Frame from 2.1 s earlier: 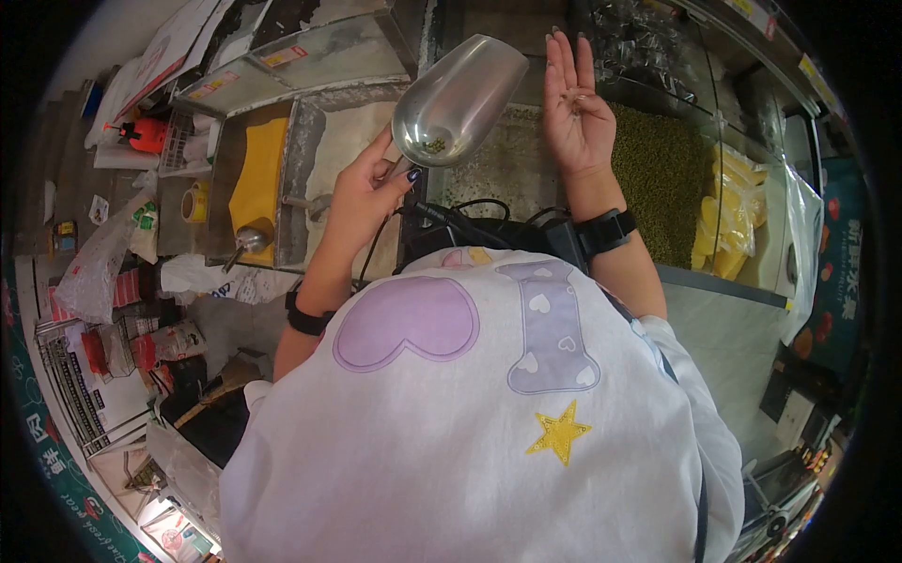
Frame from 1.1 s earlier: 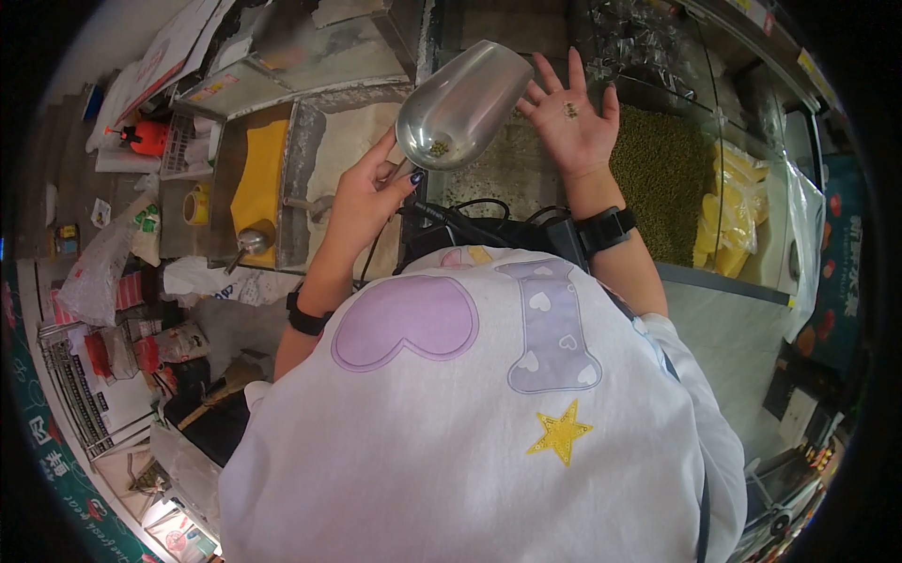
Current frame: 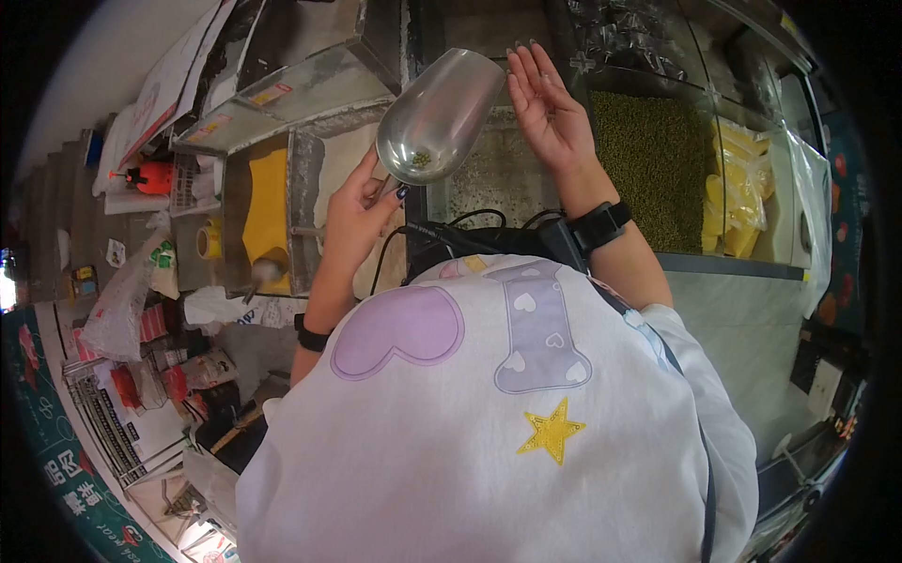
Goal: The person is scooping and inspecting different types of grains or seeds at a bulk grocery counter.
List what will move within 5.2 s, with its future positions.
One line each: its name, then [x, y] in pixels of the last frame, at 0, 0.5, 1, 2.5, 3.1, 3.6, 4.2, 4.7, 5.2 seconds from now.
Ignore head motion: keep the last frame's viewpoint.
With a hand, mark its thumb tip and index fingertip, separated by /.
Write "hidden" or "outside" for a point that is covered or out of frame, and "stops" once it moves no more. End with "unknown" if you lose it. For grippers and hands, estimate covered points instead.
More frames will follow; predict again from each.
metal scoop: [434, 121] [429, 126] [402, 135] [469, 129] [446, 151] [430, 153] [440, 132] [438, 137] [465, 145]
small bunch of green mung beans: [421, 159] [416, 165] [387, 172] [450, 169] [425, 190] [407, 192] [410, 165] [411, 172] [430, 174]
left hand: [398, 194]/[377, 145] [394, 202]/[373, 148] [366, 207]/[351, 161] [426, 218]/[388, 160] [405, 239]/[378, 169] [392, 238]/[365, 174] [380, 211]/[365, 141] [382, 216]/[366, 148] [398, 212]/[393, 144]
right hand: [559, 72]/[533, 46] [558, 77]/[548, 31] [526, 96]/[528, 45] [581, 42]/[542, 25] [569, 31]/[508, 16] [542, 58]/[512, 52] [598, 54]/[559, 18] [597, 59]/[546, 7] [595, 52]/[540, 9]

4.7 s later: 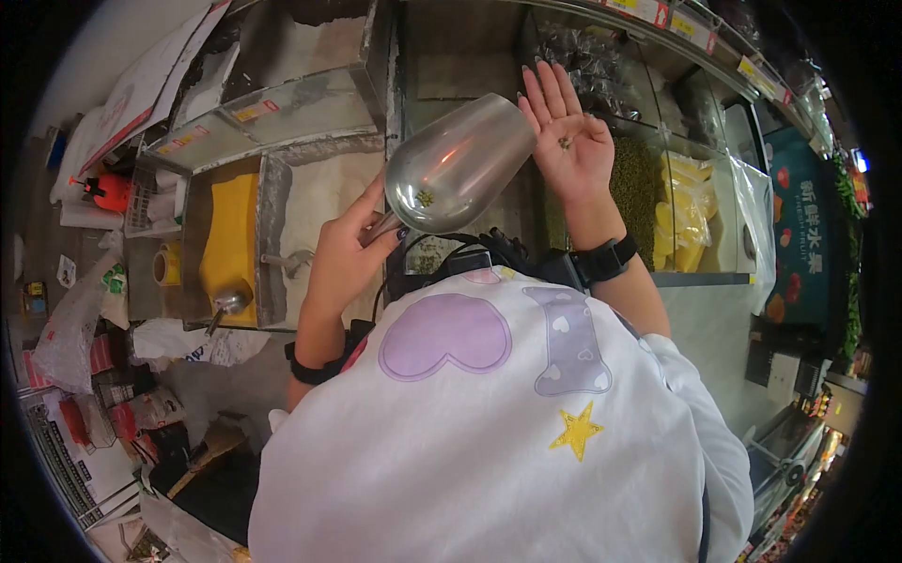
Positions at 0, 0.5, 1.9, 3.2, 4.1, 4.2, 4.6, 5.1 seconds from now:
metal scoop: [452, 167] [477, 177] [479, 179] [475, 184] [474, 182] [471, 181] [460, 182] [463, 169]
small bunch of green mung beans: [424, 198] [444, 201] [447, 205] [444, 210] [443, 209] [442, 208] [429, 201] [498, 176]
left hand: [392, 240]/[382, 171] [410, 236]/[409, 170] [413, 238]/[413, 170] [409, 237]/[412, 174] [409, 236]/[411, 173] [410, 235]/[409, 172] [387, 217]/[400, 157] [380, 180]/[419, 123]
right hand: [596, 112]/[557, 64] [596, 106]/[551, 64] [584, 108]/[543, 73] [566, 113]/[527, 90] [538, 126]/[507, 108] [535, 128]/[507, 110] [528, 134]/[493, 133] [523, 144]/[507, 143]

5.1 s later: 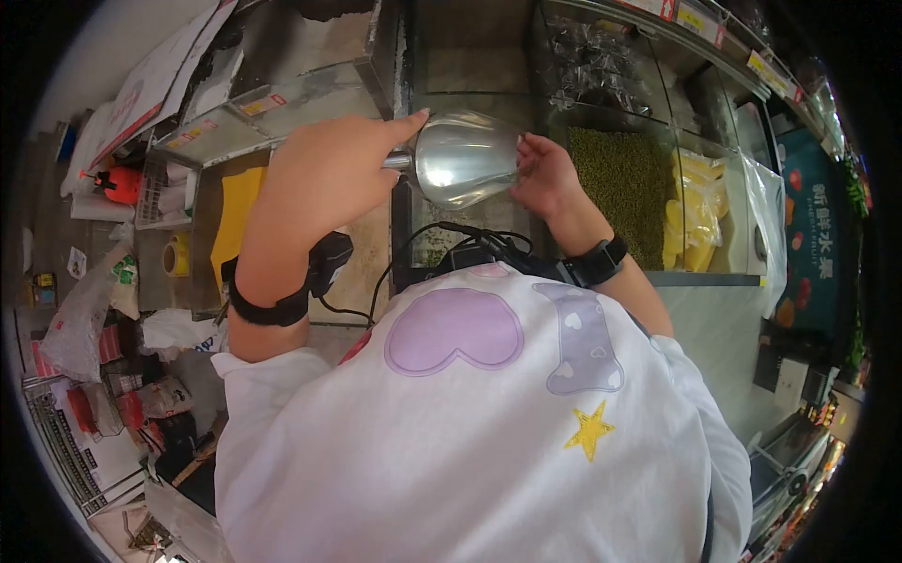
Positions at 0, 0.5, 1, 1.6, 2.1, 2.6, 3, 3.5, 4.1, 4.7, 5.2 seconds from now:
metal scoop: [462, 160] [411, 135] [458, 158] [458, 162] [464, 159] [468, 174] [471, 175] [461, 186] [449, 180] stops
small bunch of green mung beans: [500, 168] [565, 150] [563, 151] [562, 152] [559, 151] [561, 151] [553, 156] [546, 158] [539, 161] [532, 164] [545, 155]
left hand: [378, 171]/[418, 115] [333, 204]/[326, 134] [379, 216]/[382, 142] [387, 216]/[390, 146] [394, 213]/[397, 145] [392, 218]/[403, 151] [394, 217]/[408, 149] [386, 232]/[403, 172] [373, 221]/[389, 163] [367, 220]/[379, 163] [370, 222]/[375, 161]
right hand: [528, 137]/[512, 136] [591, 116]/[592, 107] [606, 111]/[556, 69] [605, 114]/[555, 71] [602, 113]/[544, 72] [601, 109]/[544, 71] [596, 109]/[540, 73] [570, 111]/[523, 92] [556, 115]/[512, 99] [534, 122]/[499, 107] [577, 114]/[534, 81]

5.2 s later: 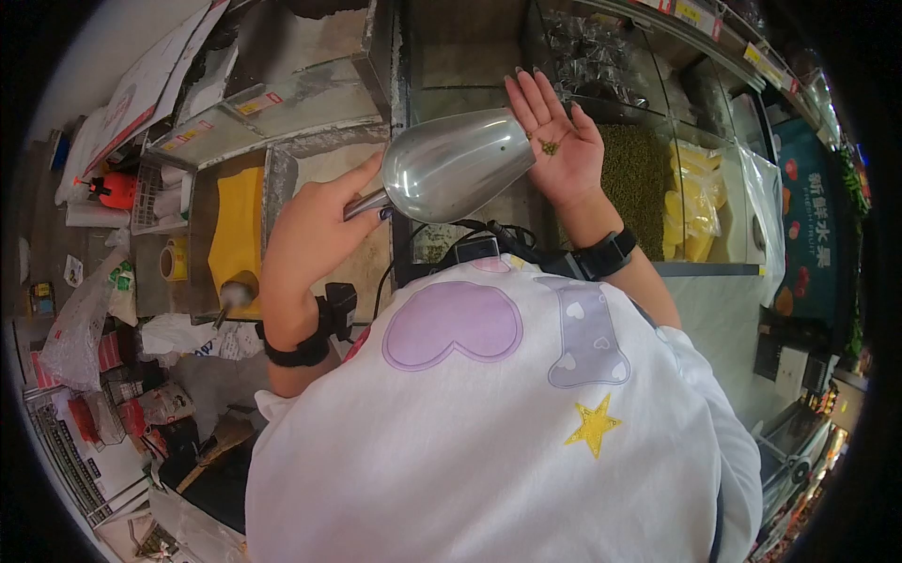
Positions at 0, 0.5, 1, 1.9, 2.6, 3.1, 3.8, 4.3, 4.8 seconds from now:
metal scoop: [450, 167] [470, 178] [477, 176] [488, 176] [467, 184] [459, 177] [470, 179] stops
small bunch of green mung beans: [548, 146] [547, 148] [548, 151] [554, 148] [450, 192] [452, 183] [465, 187] [457, 190] hidden
left hand: [374, 218]/[378, 155] [393, 225]/[403, 162] [401, 221]/[413, 159] [415, 224]/[423, 168] [390, 223]/[407, 168] [390, 218]/[403, 163] [405, 225]/[411, 173] [402, 219]/[419, 166] [396, 209]/[418, 155]
right hand: [580, 105]/[536, 74] [580, 104]/[530, 72] [576, 104]/[526, 77] [580, 102]/[532, 78] [535, 130]/[506, 124] [509, 152]/[494, 121] [537, 133]/[521, 119] [531, 148]/[509, 144] [530, 148]/[510, 145]

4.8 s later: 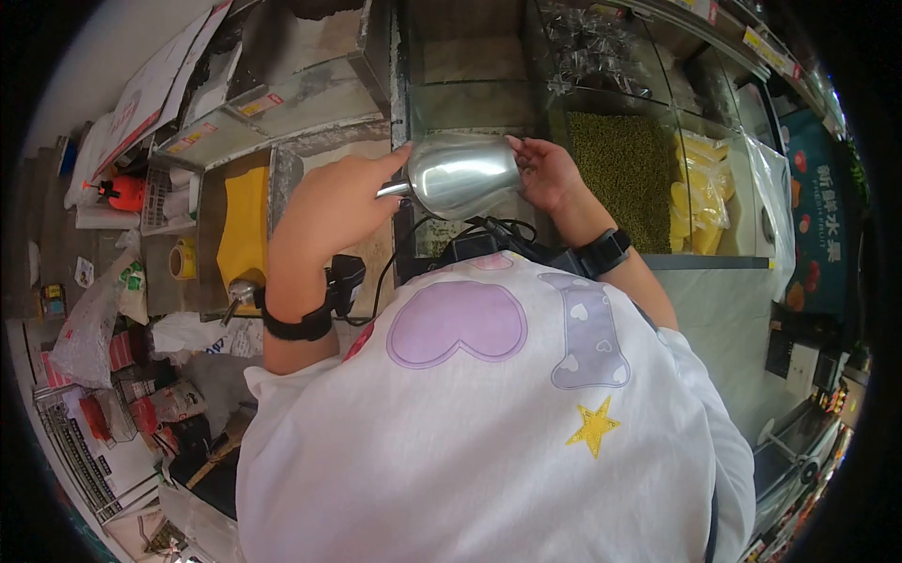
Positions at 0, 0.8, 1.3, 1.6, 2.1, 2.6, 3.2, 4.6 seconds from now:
metal scoop: [458, 176] [432, 181] [427, 186] [437, 164] [461, 187] [451, 204] [448, 220] [487, 114]
left hand: [388, 202]/[410, 148] [370, 218]/[380, 167] [369, 225]/[375, 176] [380, 205]/[395, 154] [442, 178]/[467, 179] [451, 180]/[460, 189] [444, 197]/[445, 199] [412, 88]/[432, 79]
right hand: [528, 140]/[506, 137] [667, 152]/[638, 151] [667, 145]/[642, 139] [634, 161]/[618, 151] [618, 221]/[606, 216] [642, 239]/[632, 233] [654, 252]/[644, 246] [606, 116]/[582, 118]

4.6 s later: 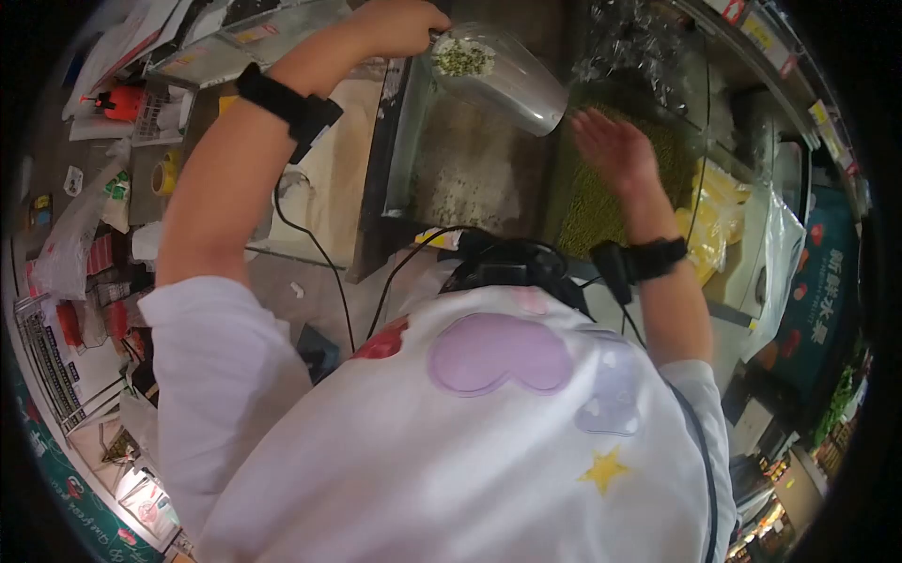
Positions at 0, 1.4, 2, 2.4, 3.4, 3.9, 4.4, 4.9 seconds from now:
metal scoop: [493, 77] [471, 59] [478, 67] [457, 65] [344, 55] [375, 97] [377, 120] [385, 124]
handful of mixed mung beans and white grains: [461, 59] [437, 59] [447, 70] [439, 74] [507, 59] [535, 60] [525, 61] [522, 62]
left hand: [413, 33]/[440, 26] [358, 35]/[379, 25] [368, 51]/[385, 34] [359, 64]/[367, 42] [235, 99]/[241, 61] [332, 177]/[295, 157] [340, 194]/[300, 164] [343, 195]/[301, 158]
right hand: [631, 118]/[603, 110] [556, 67]/[529, 69] [526, 79]/[541, 41] [545, 53]/[522, 56] [525, 28]/[485, 7] [557, 25]/outside [554, 21]/[535, 10] [554, 29]/outside

